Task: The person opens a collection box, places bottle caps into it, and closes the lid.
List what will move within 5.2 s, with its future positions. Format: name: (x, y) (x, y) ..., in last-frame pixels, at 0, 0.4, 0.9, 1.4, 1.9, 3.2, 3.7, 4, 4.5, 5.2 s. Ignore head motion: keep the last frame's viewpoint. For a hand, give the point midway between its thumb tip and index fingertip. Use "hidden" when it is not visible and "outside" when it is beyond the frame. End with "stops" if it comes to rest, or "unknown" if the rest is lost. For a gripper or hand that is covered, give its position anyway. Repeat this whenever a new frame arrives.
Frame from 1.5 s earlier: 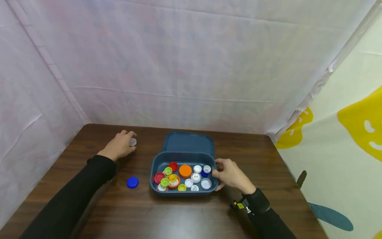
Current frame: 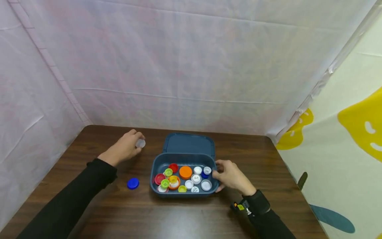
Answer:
translucent white bottle cap: (140, 143) (152, 146) (164, 159) (170, 168) (174, 173) stops
small pale blue bottle cap: (123, 149) (123, 149) (123, 149) (123, 149) (123, 149) (125, 152) (126, 152) (126, 152) (133, 152) (161, 159)
left hand: (143, 144) (153, 148) (166, 162) (172, 171) (169, 165) (132, 150) (126, 154) (126, 154) (135, 153) (164, 162)

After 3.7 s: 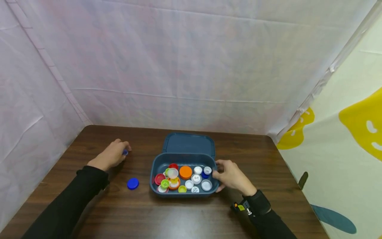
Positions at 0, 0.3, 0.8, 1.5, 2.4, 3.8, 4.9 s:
small pale blue bottle cap: (125, 152) (126, 152) (132, 152) (161, 159) (164, 168) stops
large dark blue bottle cap: (133, 184) (133, 184) (133, 184) (133, 184) (133, 184) (136, 180) (159, 165)
left hand: (126, 154) (126, 154) (135, 153) (164, 162) (159, 162) (140, 182) (163, 168)

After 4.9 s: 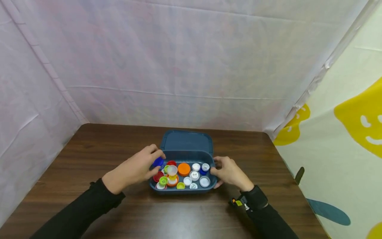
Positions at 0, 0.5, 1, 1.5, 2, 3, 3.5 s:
translucent white bottle cap: (173, 171) (173, 171) (173, 171) (173, 171) (174, 170) (181, 167) hidden
left hand: (162, 165) (162, 164) (159, 161) (154, 162) (154, 163) (156, 159) unknown

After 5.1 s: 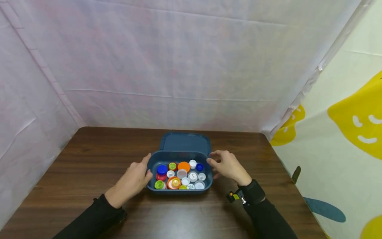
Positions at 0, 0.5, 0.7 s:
right hand: (206, 158) (211, 147) (210, 146)

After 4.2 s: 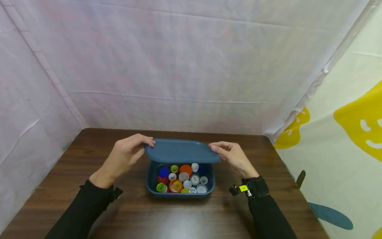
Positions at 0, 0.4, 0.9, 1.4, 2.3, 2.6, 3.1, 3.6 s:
blue-gray plastic lid: (182, 151) (180, 152) (180, 160) (181, 170) (181, 173) (182, 173) stops
left hand: (149, 147) (146, 141) (150, 154) (152, 162) (153, 165) (154, 166) (176, 164) (183, 166)
right hand: (209, 146) (210, 144) (210, 151) (207, 161) (207, 165) (207, 163) (195, 161) (188, 163)

